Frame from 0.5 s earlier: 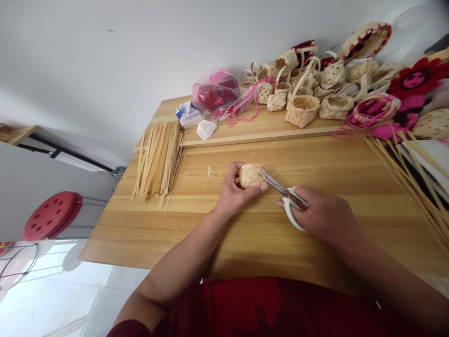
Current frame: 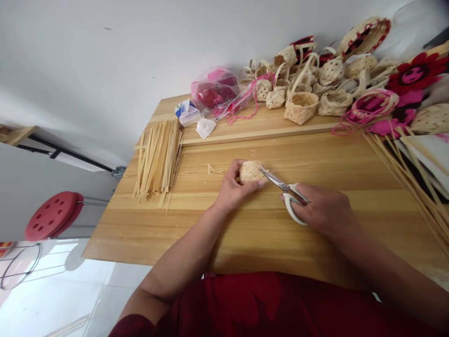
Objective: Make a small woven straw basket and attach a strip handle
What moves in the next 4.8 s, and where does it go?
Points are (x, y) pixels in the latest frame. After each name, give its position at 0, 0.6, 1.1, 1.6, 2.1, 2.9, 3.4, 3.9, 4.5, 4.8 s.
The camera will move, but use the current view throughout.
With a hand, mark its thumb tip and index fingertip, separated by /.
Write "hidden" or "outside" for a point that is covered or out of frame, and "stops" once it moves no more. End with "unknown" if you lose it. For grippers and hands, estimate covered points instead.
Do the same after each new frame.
small woven straw basket: (252, 172) (255, 175) (256, 176) (259, 176) stops
left hand: (266, 183)/(251, 169) (270, 186)/(255, 171) (269, 186)/(255, 171) (271, 188)/(254, 170) (274, 190)/(255, 172) (277, 189)/(257, 174) (276, 193)/(258, 175) (273, 192)/(257, 158) (269, 189)/(259, 160) (271, 191)/(258, 163)
right hand: (287, 195)/(301, 202) (282, 195)/(298, 200) (289, 195)/(300, 202) (284, 193)/(294, 191) (284, 192)/(295, 189) (279, 189)/(298, 195) (288, 191)/(303, 197) unknown

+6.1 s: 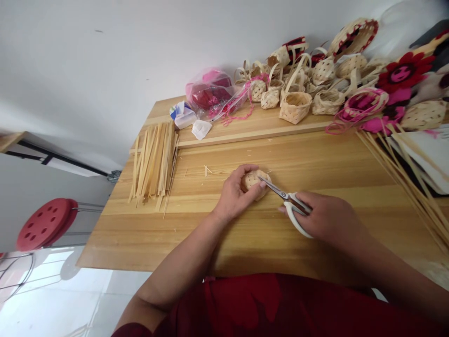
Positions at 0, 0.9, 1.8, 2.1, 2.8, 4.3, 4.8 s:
small woven straw basket: (257, 183) (251, 185) (251, 183) (253, 184) (258, 187) (247, 168) (249, 170)
white-handled scissors: (288, 199) (289, 230) (284, 225) (284, 226) (314, 205) hidden hidden
left hand: (264, 183)/(259, 168) (260, 179)/(258, 179) (252, 175)/(252, 182) unknown
right hand: (284, 206)/(302, 213) (288, 221)/(284, 245) (297, 207)/(274, 241) (297, 214)/(276, 243) (304, 213)/(322, 221) unknown

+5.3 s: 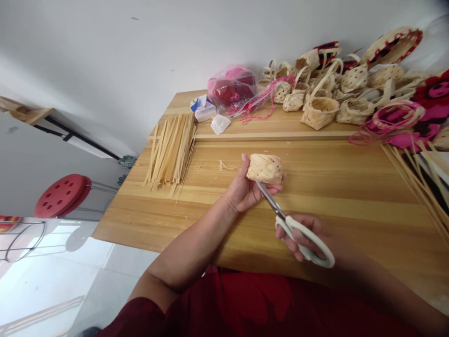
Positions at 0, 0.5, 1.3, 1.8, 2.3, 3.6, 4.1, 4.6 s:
small woven straw basket: (265, 168) (267, 169) (268, 168) (270, 166) (274, 171) (274, 176) (279, 181) (284, 189)
white-handled scissors: hidden (298, 225) (310, 211) (323, 199) (314, 201) (333, 190) (332, 188) (325, 185)
left hand: (243, 156)/(278, 163) (248, 153)/(273, 158) (259, 160)/(269, 152) (280, 186)/(269, 149) (288, 191)/(272, 156) (296, 198)/(271, 161) (299, 205)/(278, 165) (298, 217)/(280, 163)

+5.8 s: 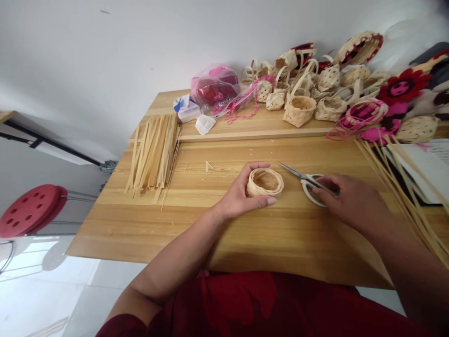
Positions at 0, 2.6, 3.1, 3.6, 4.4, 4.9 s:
small woven straw basket: (265, 183) (266, 190) (264, 187) (256, 172) (252, 170) (252, 170)
white-handled scissors: (309, 182) hidden hidden (314, 195) (289, 188) (289, 185)
left hand: (278, 205)/(268, 167) (269, 203)/(270, 173) (267, 198)/(268, 166) (243, 157)/(259, 161) (234, 157)/(255, 159) (234, 159)/(260, 161)

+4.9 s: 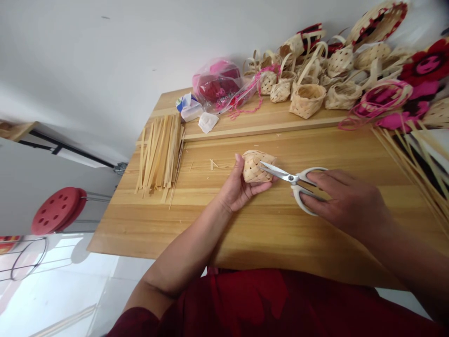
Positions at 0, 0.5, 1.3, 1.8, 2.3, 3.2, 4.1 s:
small woven straw basket: (257, 167) (258, 167) (259, 168) (262, 167) (270, 180) (275, 181) (283, 191)
white-handled scissors: (297, 182) (298, 181) (308, 181) (337, 172) (339, 166) (345, 178) (345, 178)
left hand: (239, 155)/(265, 157) (240, 155)/(265, 157) (241, 155)/(264, 158) (268, 173)/(256, 150) (284, 205)/(271, 161) (288, 206)/(272, 161) (283, 206)/(282, 195)
right hand: (302, 189)/(301, 179) (304, 188)/(306, 180) (304, 187)/(307, 184) (335, 182)/(345, 184) (339, 171)/(341, 164) (285, 169)/(281, 165) (286, 203)/(279, 197)

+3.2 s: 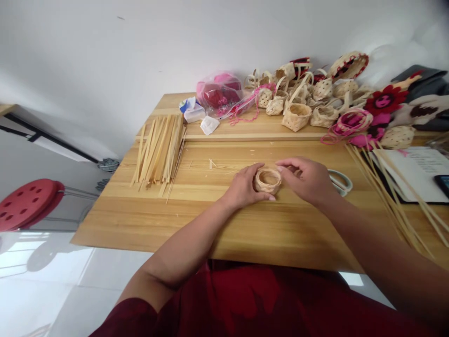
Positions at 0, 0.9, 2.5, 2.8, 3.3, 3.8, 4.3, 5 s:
small woven straw basket: (268, 182) (275, 190) (270, 196) (267, 196) (265, 178) (266, 179) stops
left hand: (278, 203)/(266, 164) (274, 204)/(274, 194) (272, 209)/(277, 180) (273, 209)/(276, 180) (271, 192)/(266, 165) (271, 194)/(270, 168) (273, 198)/(273, 171) (276, 199)/(269, 167)
right hand: (277, 171)/(274, 168) (278, 200)/(272, 195) (258, 170)/(260, 150) (254, 176)/(252, 153) (259, 185)/(266, 189) (258, 186)/(263, 192) (262, 186)/(265, 192) (274, 194)/(268, 178)

